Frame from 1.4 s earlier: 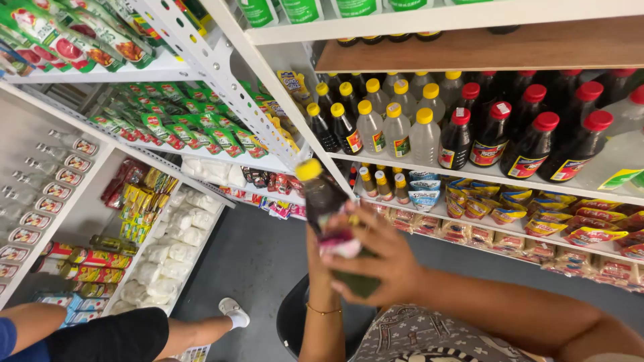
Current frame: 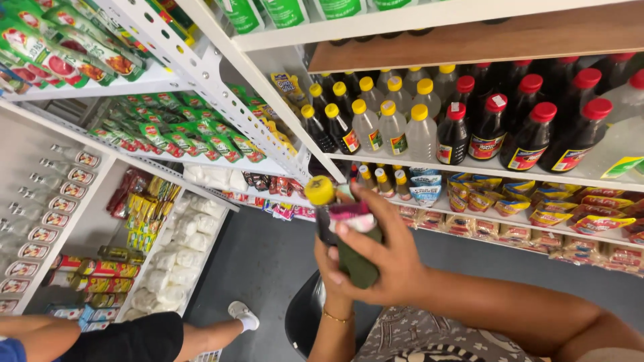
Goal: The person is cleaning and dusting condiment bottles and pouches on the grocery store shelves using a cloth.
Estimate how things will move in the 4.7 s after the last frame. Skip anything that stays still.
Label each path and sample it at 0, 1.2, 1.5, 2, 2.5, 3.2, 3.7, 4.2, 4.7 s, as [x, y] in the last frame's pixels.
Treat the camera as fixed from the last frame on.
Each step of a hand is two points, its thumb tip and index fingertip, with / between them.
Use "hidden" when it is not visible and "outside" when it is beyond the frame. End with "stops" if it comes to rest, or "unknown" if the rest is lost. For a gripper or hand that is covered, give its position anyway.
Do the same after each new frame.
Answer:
dark sauce bottle with yellow cap: [327, 216] [334, 215] [381, 255] [394, 252] [356, 190] [406, 185] [520, 105] [538, 47] hidden
dark green patterned cloth: [357, 246] [371, 259] [395, 200] [398, 204] [384, 261] [455, 197] [566, 124] hidden hidden
left hand: [325, 256]/[345, 214] [314, 252]/[329, 204] [340, 244]/[379, 223] [362, 222]/[377, 198] [330, 202]/[351, 179] [387, 196]/[391, 161] [520, 128]/[513, 97] [523, 18]/[527, 13] [566, 3]/outside
right hand: [333, 270]/[341, 225] [344, 284]/[359, 236] [382, 251]/[363, 160] [370, 232]/[385, 167] [369, 285]/[353, 261] [420, 229]/[454, 153] [524, 146]/[585, 79] [552, 29]/outside [569, 5]/outside

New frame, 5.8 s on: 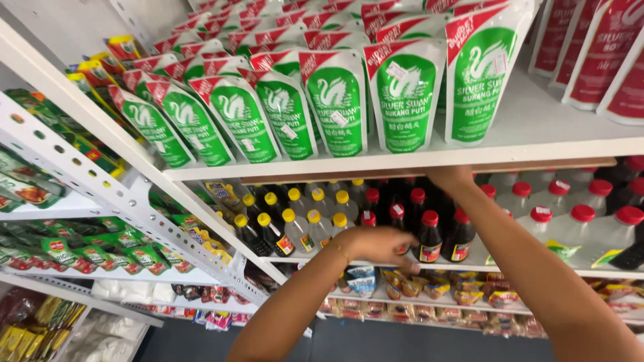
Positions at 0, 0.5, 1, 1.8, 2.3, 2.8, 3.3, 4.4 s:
dark green patterned cloth: hidden [417, 241] [342, 262] [383, 196] [384, 185] [299, 258] outside outside
green Silver Swan vinegar pouch: [481, 75] [481, 75] [481, 75] [468, 78] [479, 79] [461, 128] [279, 345] outside
green Silver Swan vinegar pouch: [404, 98] [404, 98] [404, 98] [386, 98] [387, 96] [269, 174] outside outside
left hand: [416, 272]/[415, 244] [424, 256]/[422, 201] [357, 186]/[365, 175] [390, 110]/[366, 110] [390, 101]/[377, 91] [274, 177]/[279, 179] outside outside
right hand: [413, 159]/[423, 139] [425, 244]/[416, 218] [512, 111]/[547, 70] [474, 64]/[475, 38] [475, 60]/[486, 50] [449, 131]/[446, 91] [247, 350]/[240, 340] outside

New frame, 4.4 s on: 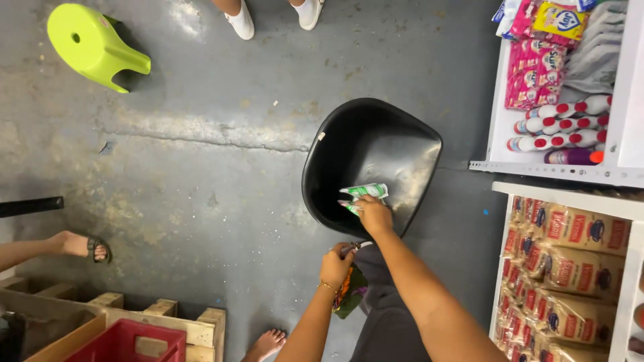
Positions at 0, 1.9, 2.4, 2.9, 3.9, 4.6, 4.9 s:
dark green patterned cloth: [349, 292] hidden hidden hidden [331, 243] [337, 194] [345, 187]
green Silver Swan vinegar pouch: [353, 207] hidden hidden hidden hidden [363, 190] [363, 190]
green Silver Swan vinegar pouch: [366, 191] hidden hidden hidden hidden [406, 74] [406, 74]
green Silver Swan vinegar pouch: hidden hidden hidden hidden [435, 266] [388, 160] [359, 158]
green Silver Swan vinegar pouch: hidden hidden hidden hidden [358, 207] [343, 159] [330, 154]

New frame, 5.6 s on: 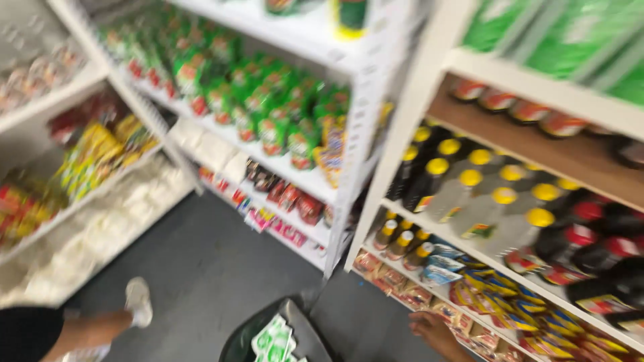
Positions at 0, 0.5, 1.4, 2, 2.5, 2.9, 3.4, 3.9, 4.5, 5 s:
green Silver Swan vinegar pouch: outside outside outside outside outside [401, 261] [332, 348] [325, 359] [317, 349] hidden
green Silver Swan vinegar pouch: outside outside outside outside outside [352, 285] outside outside [282, 357] hidden
left hand: [378, 353]/[373, 351] [508, 208]/[504, 179] outside outside outside [345, 255]/[340, 246] outside outside outside [339, 354]/[328, 353]
right hand: [411, 324]/[407, 317] [606, 294]/[598, 270] outside outside outside [402, 249]/[398, 236] [330, 344]/[328, 340] [318, 350]/[314, 349] [326, 345]/[314, 331] [371, 327]/[361, 314]

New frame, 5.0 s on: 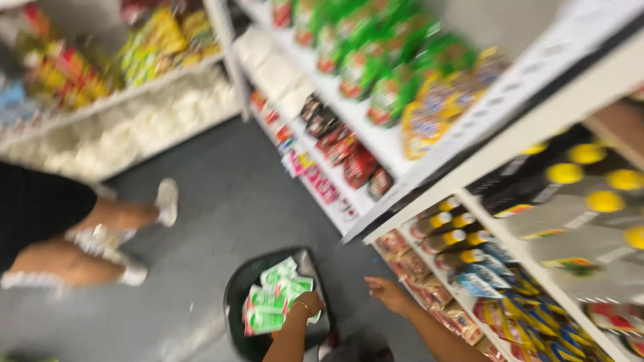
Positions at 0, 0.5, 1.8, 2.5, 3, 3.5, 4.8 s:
green Silver Swan vinegar pouch: hidden hidden outside outside outside outside [274, 334]
green Silver Swan vinegar pouch: hidden outside outside hidden hidden [443, 282] [299, 304]
left hand: [330, 302]/[320, 297] [511, 288]/[507, 251] outside unknown
right hand: [370, 291]/[365, 274] [532, 291]/[536, 251] unknown

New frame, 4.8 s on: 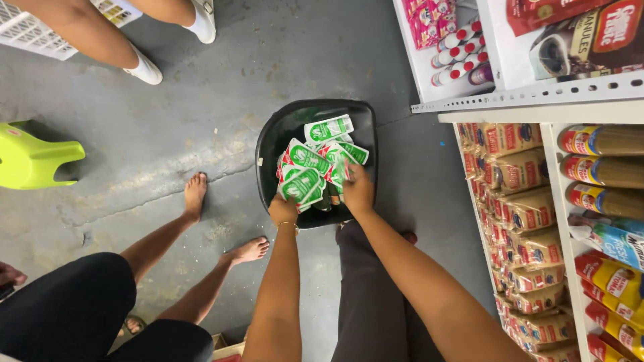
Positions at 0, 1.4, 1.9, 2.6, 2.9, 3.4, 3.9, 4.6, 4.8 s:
right hand: [347, 179]/[349, 164] outside unknown

